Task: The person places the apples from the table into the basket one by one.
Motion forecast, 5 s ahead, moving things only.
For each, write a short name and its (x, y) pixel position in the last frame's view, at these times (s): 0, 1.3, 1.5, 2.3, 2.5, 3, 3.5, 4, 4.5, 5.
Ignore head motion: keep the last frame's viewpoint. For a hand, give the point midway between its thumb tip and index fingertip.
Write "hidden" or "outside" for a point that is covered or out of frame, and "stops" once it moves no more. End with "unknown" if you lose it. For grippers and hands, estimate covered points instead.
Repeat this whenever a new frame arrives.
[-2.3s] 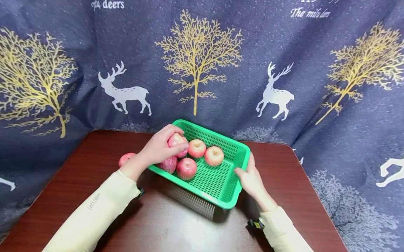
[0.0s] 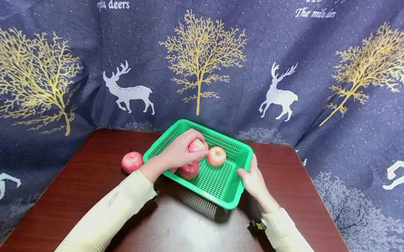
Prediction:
red-yellow apple: (198, 149) (209, 156) (210, 157) (212, 163) (214, 165) (213, 175) (210, 179) (208, 180) stops
left hand: (204, 148) (217, 160) (219, 161) (221, 168) (222, 169) (222, 181) (218, 186) (217, 186) (213, 186) (206, 181)

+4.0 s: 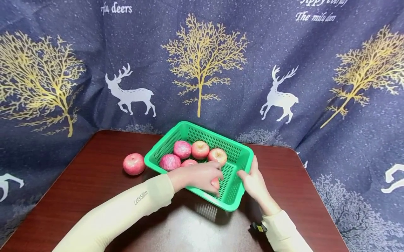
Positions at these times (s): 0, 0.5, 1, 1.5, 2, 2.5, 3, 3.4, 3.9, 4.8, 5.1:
left hand: (219, 189) (215, 190) (209, 184) (196, 156) (188, 149) (177, 142) (166, 137) (156, 135) (145, 133) (132, 134) (128, 134)

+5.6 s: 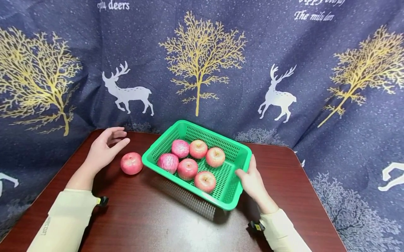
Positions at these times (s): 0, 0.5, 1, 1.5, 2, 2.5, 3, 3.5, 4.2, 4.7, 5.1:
left hand: (123, 135) (124, 137) (129, 142) (133, 144) (135, 147) (139, 150) (140, 153) (141, 155) (142, 160) stops

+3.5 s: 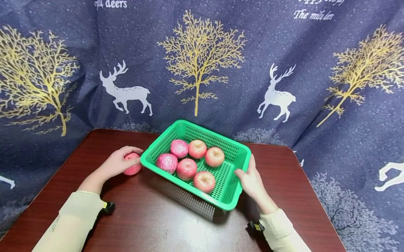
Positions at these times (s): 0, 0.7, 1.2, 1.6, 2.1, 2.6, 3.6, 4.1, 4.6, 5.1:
red apple: (131, 164) (132, 163) (132, 164) (131, 164) (129, 162) (123, 157) (124, 145) (129, 144) (134, 141) (142, 140)
left hand: (139, 155) (141, 161) (140, 161) (140, 161) (136, 158) (131, 151) (130, 138) (135, 136) (140, 134) (148, 133)

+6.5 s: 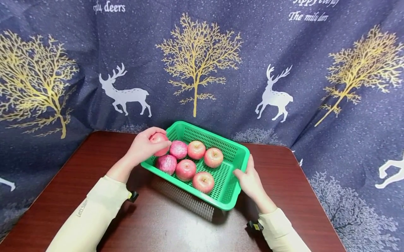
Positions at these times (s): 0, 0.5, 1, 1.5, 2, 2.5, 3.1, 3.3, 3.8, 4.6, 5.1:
red apple: (159, 143) (164, 146) (171, 146) (179, 146) (187, 147) (194, 149) (202, 152) (204, 153) (212, 156) (219, 162) (221, 164)
left hand: (166, 138) (172, 141) (179, 141) (187, 141) (195, 142) (202, 145) (212, 148) (214, 149) (221, 153) (230, 159) (232, 163)

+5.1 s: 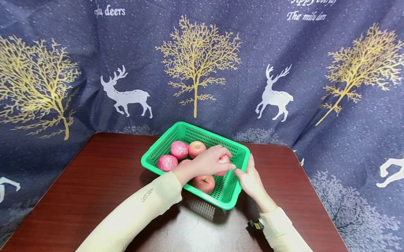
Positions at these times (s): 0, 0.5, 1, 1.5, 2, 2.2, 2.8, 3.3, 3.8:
red apple: (221, 164) (222, 167) (222, 168) (223, 169) (223, 171) (223, 171) (222, 174) stops
left hand: (232, 163) (233, 167) (232, 171) (232, 172) (233, 174) (232, 174) (231, 177) stops

